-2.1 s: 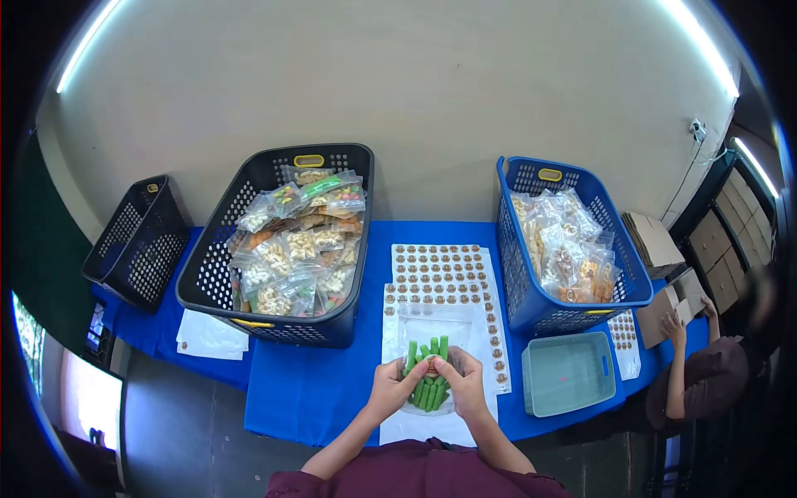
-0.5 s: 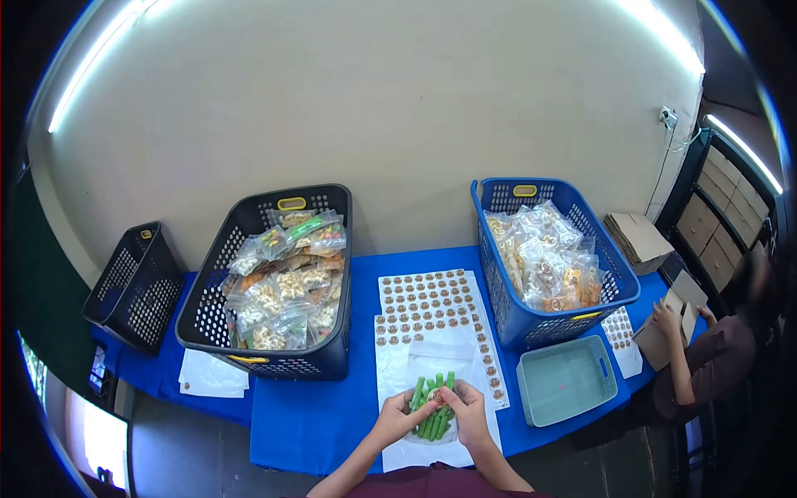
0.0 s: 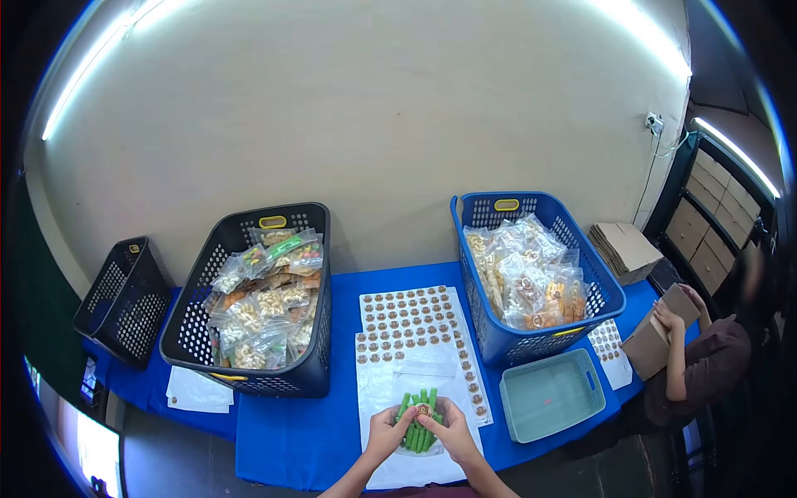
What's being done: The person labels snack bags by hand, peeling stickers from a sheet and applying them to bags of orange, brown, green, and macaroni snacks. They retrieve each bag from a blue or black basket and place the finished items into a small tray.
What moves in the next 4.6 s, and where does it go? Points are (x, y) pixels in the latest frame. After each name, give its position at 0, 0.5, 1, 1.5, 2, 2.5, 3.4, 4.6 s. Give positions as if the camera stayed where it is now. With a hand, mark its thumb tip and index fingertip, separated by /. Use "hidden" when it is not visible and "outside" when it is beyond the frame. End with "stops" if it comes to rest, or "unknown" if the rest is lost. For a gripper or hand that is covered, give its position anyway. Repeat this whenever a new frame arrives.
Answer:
clear bag of green stick snacks: (421, 415) (460, 406) (510, 398) (511, 400) (508, 409) (513, 394) (533, 406) (446, 391)
left hand: (412, 409)/(416, 412) (476, 399)/(465, 386) (538, 382)/(534, 380) (536, 378)/(537, 380) (541, 384)/(537, 384) (552, 363)/(547, 368) (580, 370)/(577, 376) (487, 357)/(494, 362)
right hand: (421, 418)/(424, 403) (482, 408)/(481, 392) (540, 394)/(537, 381) (568, 397)/(572, 377) (556, 396)/(557, 396) (572, 403)/(573, 402) (607, 396)/(610, 388) (563, 407)/(563, 407)

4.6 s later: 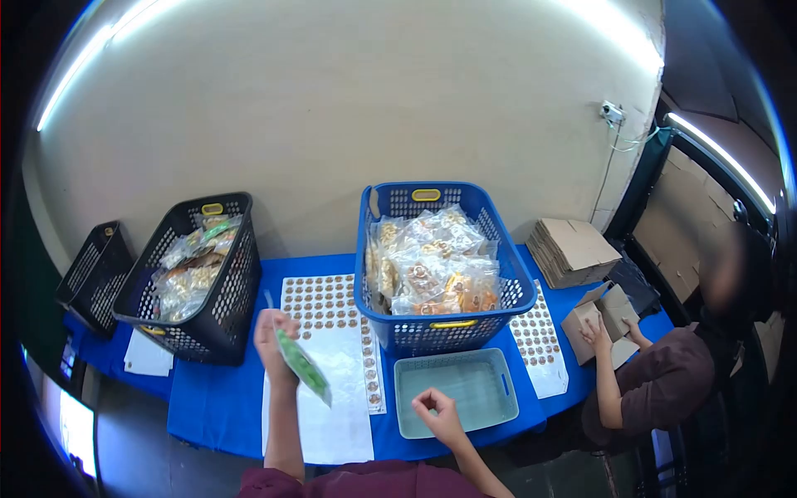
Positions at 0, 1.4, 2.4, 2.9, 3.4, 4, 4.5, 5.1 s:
clear bag of green stick snacks: (299, 361) (432, 329) (402, 281) stops
left hand: (276, 317)/(285, 324) (422, 364)/(423, 371) (235, 324)/(235, 305) (156, 302)/(157, 298) (203, 309)/(203, 303) (203, 316)/(203, 309) (197, 311)/(196, 302) (168, 336)/(165, 318)
right hand: (414, 403)/(416, 403) (465, 416)/(460, 421) (421, 373)/(418, 381) (335, 376)/(332, 383) (317, 405)/(315, 411) (315, 428)/(316, 430) (304, 432)/(308, 431) (264, 421)/(270, 410)

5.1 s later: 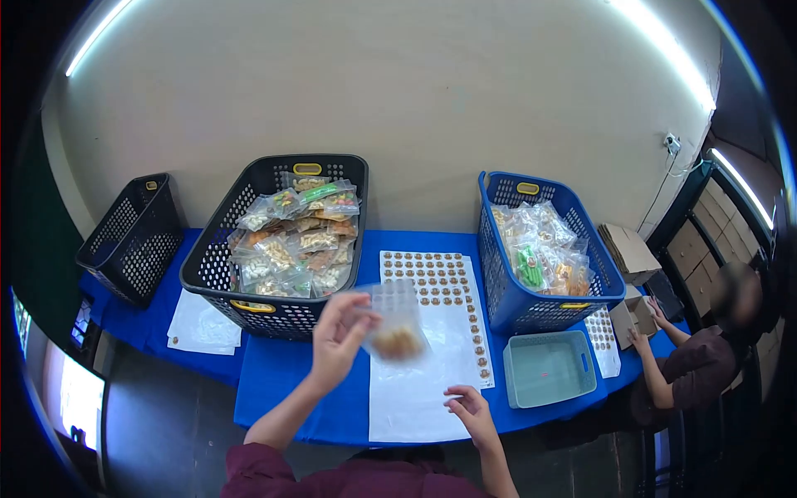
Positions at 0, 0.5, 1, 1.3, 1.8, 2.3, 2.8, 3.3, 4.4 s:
clear bag of macaroni snacks: (394, 326) (385, 393) (322, 385) (266, 381) (255, 387) (274, 376) (287, 375) (415, 364) (507, 353)
round brown sticker: (414, 311) (414, 311) (414, 311) (414, 311) (414, 311) (414, 310) (399, 340) (454, 423) (515, 353)
left hand: (368, 323)/(366, 298) (364, 369)/(357, 349) (330, 394)/(330, 381) (262, 390)/(265, 378) (255, 395)/(250, 384) (274, 386)/(269, 373) (289, 384)/(283, 371) (414, 369)/(415, 360) (503, 362)/(499, 351)
right hand: (450, 404)/(450, 391) (399, 411)/(375, 409) (398, 380)/(394, 380) (415, 325)/(416, 315) (417, 324)/(417, 308) (417, 323)/(415, 311) (398, 354)/(397, 343) (457, 426)/(452, 425) (514, 361)/(522, 349)

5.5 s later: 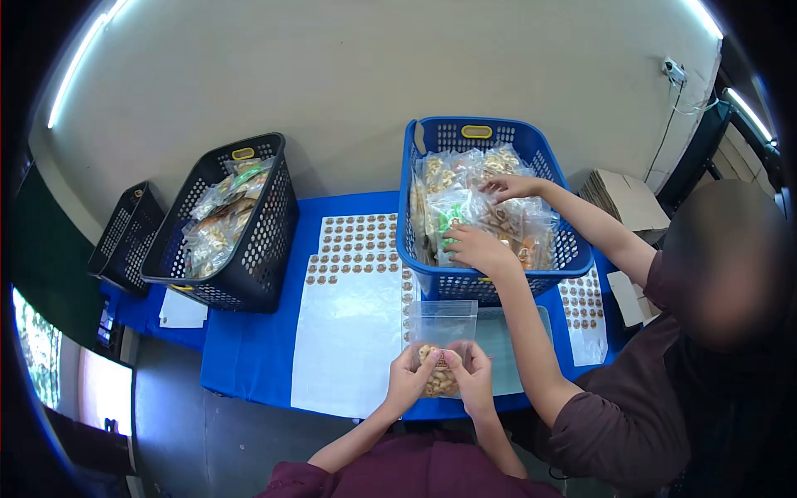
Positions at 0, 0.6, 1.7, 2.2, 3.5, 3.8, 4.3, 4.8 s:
clear bag of macaroni snacks: (441, 355) (435, 361) (335, 391) (337, 399) (403, 379) (457, 371) (492, 367) (494, 363)
round brown sticker: (440, 356) (435, 364) (334, 393) (334, 400) (400, 384) (454, 375) (490, 371) (494, 365)
left hand: (436, 354)/(437, 349) (435, 372)/(430, 358) (328, 398)/(339, 384) (327, 404)/(337, 389) (392, 378)/(398, 377) (445, 381)/(445, 368) (479, 379)/(482, 367) (475, 362)/(477, 349)
right hand: (446, 356)/(449, 348) (440, 363)/(442, 357) (338, 392)/(348, 385) (344, 399)/(346, 397) (408, 386)/(410, 379) (456, 382)/(462, 370) (495, 375)/(497, 365) (491, 375)/(499, 360)

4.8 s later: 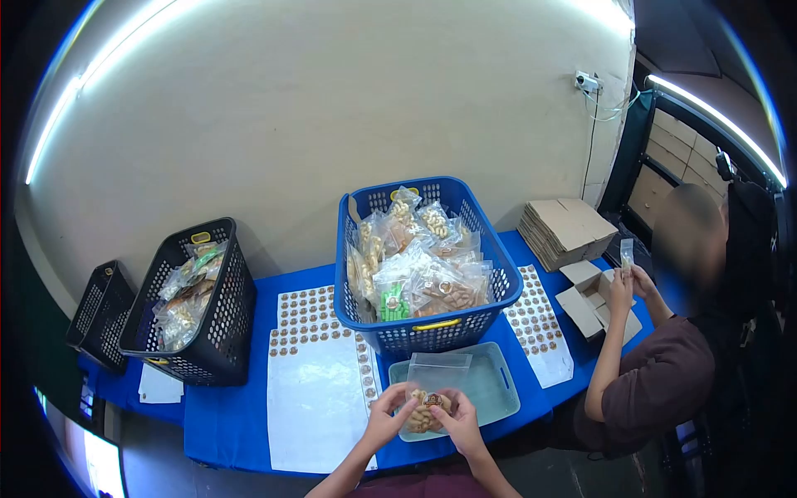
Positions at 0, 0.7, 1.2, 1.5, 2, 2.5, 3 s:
clear bag of macaroni snacks: (433, 397) (410, 417) (398, 384) (372, 394) (414, 411) (424, 393) (361, 402)
round brown sticker: (433, 400) hidden hidden hidden hidden hidden (369, 402)
left hand: (414, 399)/(415, 388) (421, 402)/(424, 400) (377, 354)/(382, 358) (364, 357)/(372, 364) (427, 409)/(428, 398) (421, 373)/(422, 376) (324, 352)/(339, 367)
right hand: (432, 409)/(438, 395) (427, 409)/(432, 406) (424, 414)/(435, 417) (431, 412)/(435, 400) (438, 410)/(444, 408) (442, 418)/(452, 420) (430, 415)/(408, 431)

